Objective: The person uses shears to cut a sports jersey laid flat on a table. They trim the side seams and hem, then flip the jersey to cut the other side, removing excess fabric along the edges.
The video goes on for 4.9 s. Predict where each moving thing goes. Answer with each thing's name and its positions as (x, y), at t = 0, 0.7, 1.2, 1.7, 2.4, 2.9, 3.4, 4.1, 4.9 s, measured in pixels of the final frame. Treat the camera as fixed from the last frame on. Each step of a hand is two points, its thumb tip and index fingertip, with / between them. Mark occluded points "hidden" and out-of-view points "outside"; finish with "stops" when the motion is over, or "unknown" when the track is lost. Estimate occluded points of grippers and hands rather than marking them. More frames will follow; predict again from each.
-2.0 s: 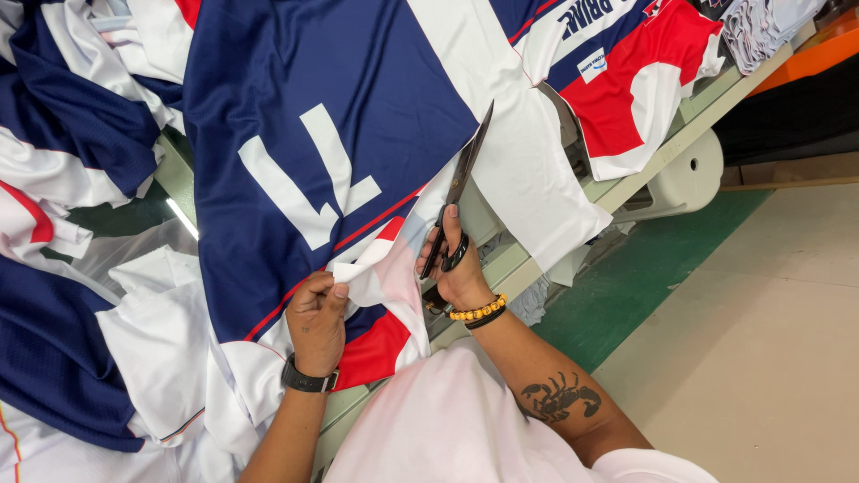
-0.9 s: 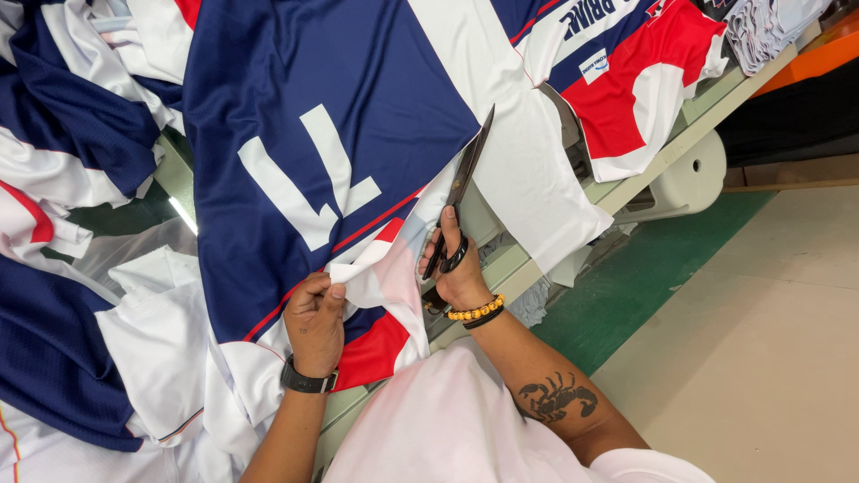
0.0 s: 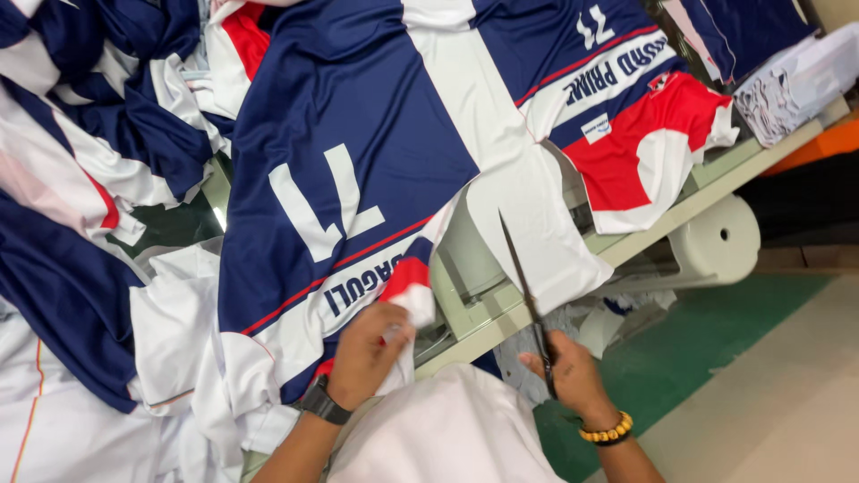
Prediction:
black-handled tailor shears: (533, 311) (610, 158) (627, 168) (631, 181) (597, 189) (584, 64) outside outside (590, 200)
navy jersey back panel with large 71: (329, 195) (358, 211) (338, 231) (332, 197) (332, 197) (332, 197) (346, 237) (342, 222) (358, 176)
navy jersey front panel with logo: (597, 81) (597, 81) (597, 81) (597, 81) (597, 81) (597, 81) (557, 112) (596, 40) (596, 40)
left hand: (412, 339)/(409, 332) (462, 257)/(433, 220) (468, 269)/(432, 238) (456, 268)/(444, 204) (319, 249)/(316, 208) outside (295, 38)/(286, 37) (356, 74)/(330, 34) (495, 243)/(464, 203)
right hand: (528, 341)/(542, 341) (623, 200)/(644, 166) (636, 213)/(657, 182) (609, 227)/(631, 205) (575, 233)/(594, 211) (572, 113)/(589, 99) outside outside (603, 220)/(615, 209)

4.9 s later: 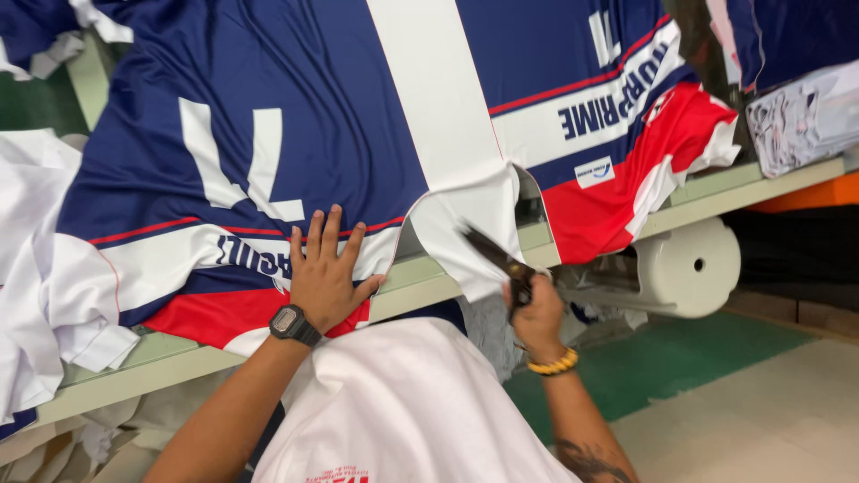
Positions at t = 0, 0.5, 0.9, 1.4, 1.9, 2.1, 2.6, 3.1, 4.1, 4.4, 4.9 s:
black-handled tailor shears: (503, 260) (512, 291) (469, 315) (464, 305) (470, 311) (476, 319) (476, 340) (470, 304) (456, 272) stops
navy jersey back panel with large 71: (255, 154) (255, 154) (254, 159) (256, 158) (268, 148) (285, 165) (282, 192) stops
left hand: (384, 279)/(362, 226) (380, 284)/(360, 232) (340, 163)/(296, 109) (326, 143)/(266, 94) outside outside (328, 1)/outside (350, 137)/(301, 86) (413, 241)/(388, 194) stops
right hand: (509, 286)/(524, 278) (506, 345)/(510, 327) (477, 376)/(479, 370) (469, 352)/(473, 359) (478, 358)/(478, 358) (483, 366)/(482, 366) (481, 385)/(482, 386) (478, 351)/(479, 358) (466, 308)/(464, 324) stops

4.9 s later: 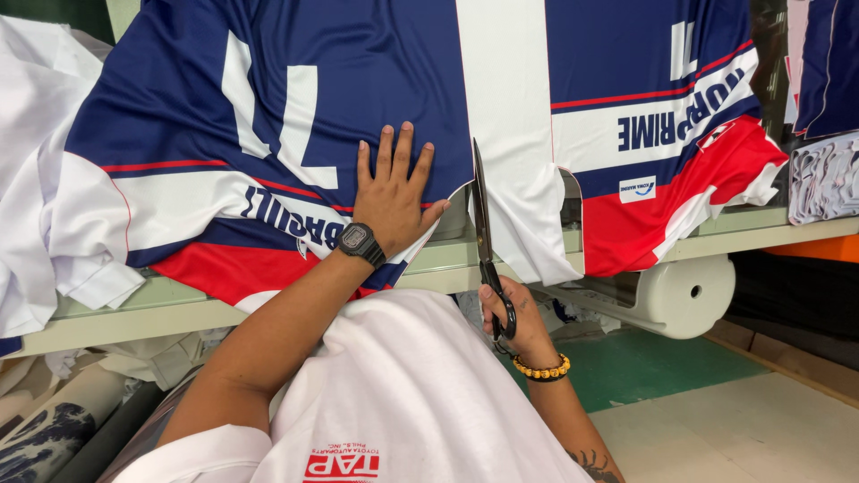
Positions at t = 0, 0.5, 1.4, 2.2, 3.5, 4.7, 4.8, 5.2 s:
black-handled tailor shears: (485, 246) (484, 219) (480, 177) (475, 142) (465, 81) (458, 39) (456, 22) (446, 17)
left hand: (446, 203)/(429, 146) (448, 201)/(429, 142) (445, 195)/(426, 135) (441, 192)/(421, 129) (437, 189)/(416, 128) (435, 185)/(414, 122) (435, 184)/(412, 122) (432, 180)/(406, 118)
right hand: (483, 284)/(483, 302) (490, 260)/(481, 279) (487, 216)/(476, 237) (483, 175)/(472, 202) (474, 107)/(466, 144) (467, 56)/(462, 102) (466, 41)/(459, 89) (448, 35)/(451, 79)

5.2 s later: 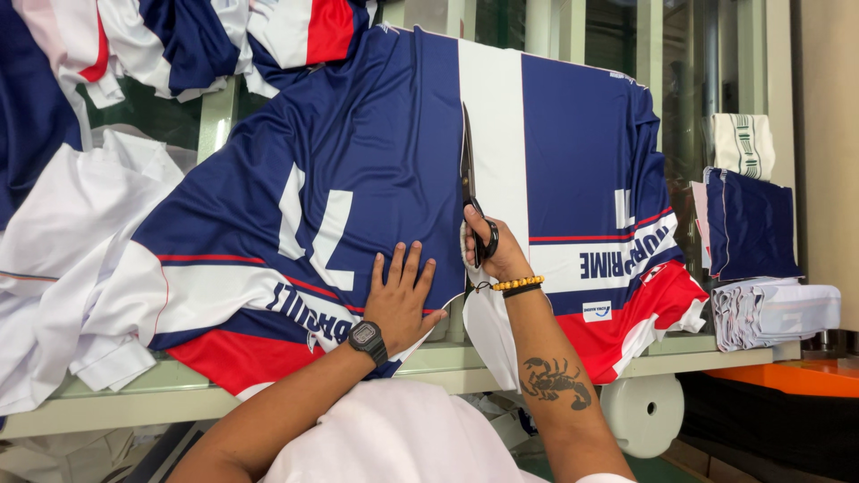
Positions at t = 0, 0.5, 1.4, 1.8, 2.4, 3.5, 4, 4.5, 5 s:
black-handled tailor shears: (470, 190) (471, 176) (471, 146) (465, 127) (464, 112) (559, 302) (583, 409) (557, 389) (553, 383)
white excess fabric strip: (499, 190) (499, 190) (499, 190) (499, 190) (499, 190) (499, 190) (571, 231) (549, 226) (501, 199)
left hand: (446, 314)/(430, 259) (431, 194)/(421, 144) (428, 189)/(419, 137) unknown
right hand: (471, 203)/(469, 232) (478, 182)/(467, 214) (478, 152)/(467, 185) (471, 132)/(463, 168) (467, 122)/(463, 157) (545, 360)/(539, 351) (560, 446)/(554, 440) (559, 430)/(549, 434) (555, 423)/(546, 429)

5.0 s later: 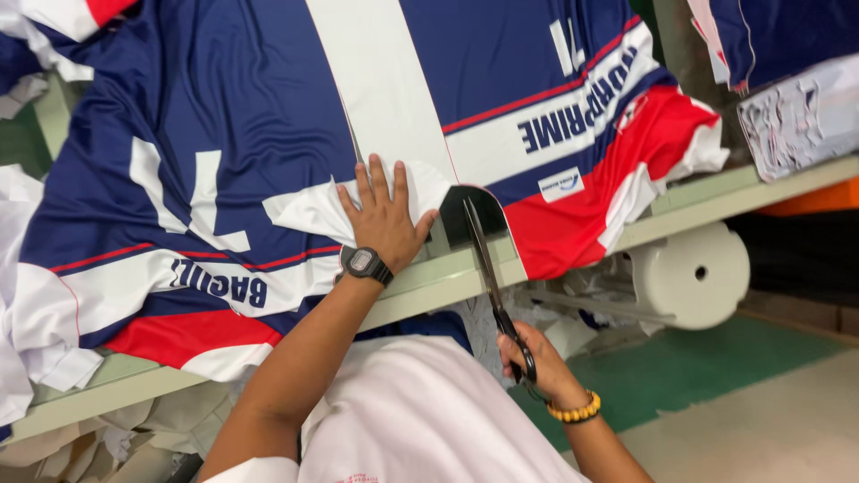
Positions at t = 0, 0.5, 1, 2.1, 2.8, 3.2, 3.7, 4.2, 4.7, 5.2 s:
black-handled tailor shears: (494, 298) (482, 268) (478, 254) (462, 212) (446, 186) (440, 177) (424, 143) (420, 137) (414, 119) (405, 89)
left hand: (434, 215)/(397, 165) (426, 220)/(402, 167) (425, 220)/(399, 168) (422, 218)/(393, 164) (417, 218)/(389, 164) (414, 216)/(385, 162) (407, 212)/(380, 159) (388, 129)/(358, 82) (376, 114)/(348, 68) (374, 113)/(346, 65)
right hand: (501, 341)/(501, 348) (495, 308)/(493, 322) (485, 291)/(489, 310) (474, 245)/(473, 267) (458, 214)/(458, 241) (443, 198)/(453, 224) (434, 158)/(439, 193) (429, 155)/(434, 189) (418, 137)/(427, 169) (413, 101)/(417, 141)

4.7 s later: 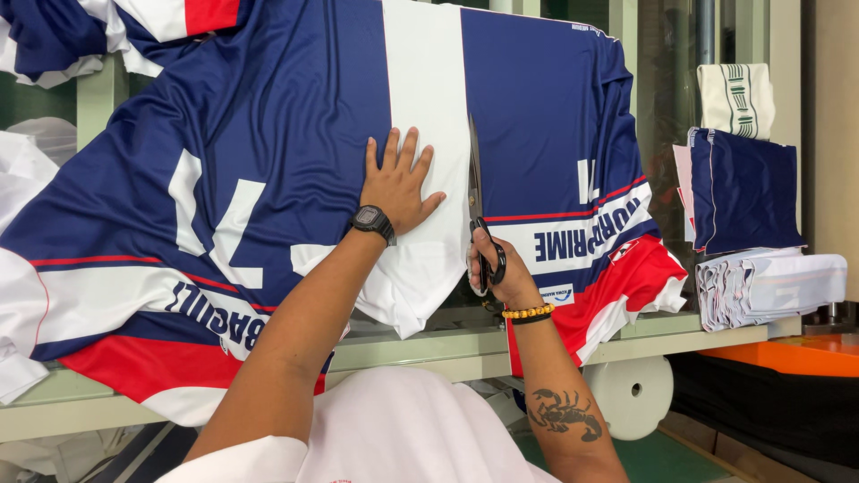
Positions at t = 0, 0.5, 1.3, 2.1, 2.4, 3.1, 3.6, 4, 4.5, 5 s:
black-handled tailor shears: (476, 211) (477, 184) (471, 155) (465, 133) (462, 124) (456, 96) (451, 75) (460, 92) (606, 320) (622, 311)
white excess fabric strip: (436, 172) (436, 172) (436, 172) (436, 172) (436, 172) (436, 172) (436, 172) (436, 172) (453, 275) hidden
left hand: (441, 194)/(428, 146) (440, 192)/(426, 144) (436, 188)/(420, 140) (433, 189)/(418, 141) (431, 183)/(416, 135) (425, 182)/(410, 133) (419, 182)/(404, 134) (423, 193)/(402, 141) (440, 339)/(451, 326) outside/(417, 473)
right hand: (478, 229)/(473, 255) (483, 198)/(472, 229) (479, 166)/(470, 200) (475, 138)/(466, 175) (462, 132)/(463, 164) (454, 101)/(456, 135) (451, 76)/(450, 112) (473, 99)/(457, 134) (567, 340)/(580, 345) (606, 346)/(627, 339)

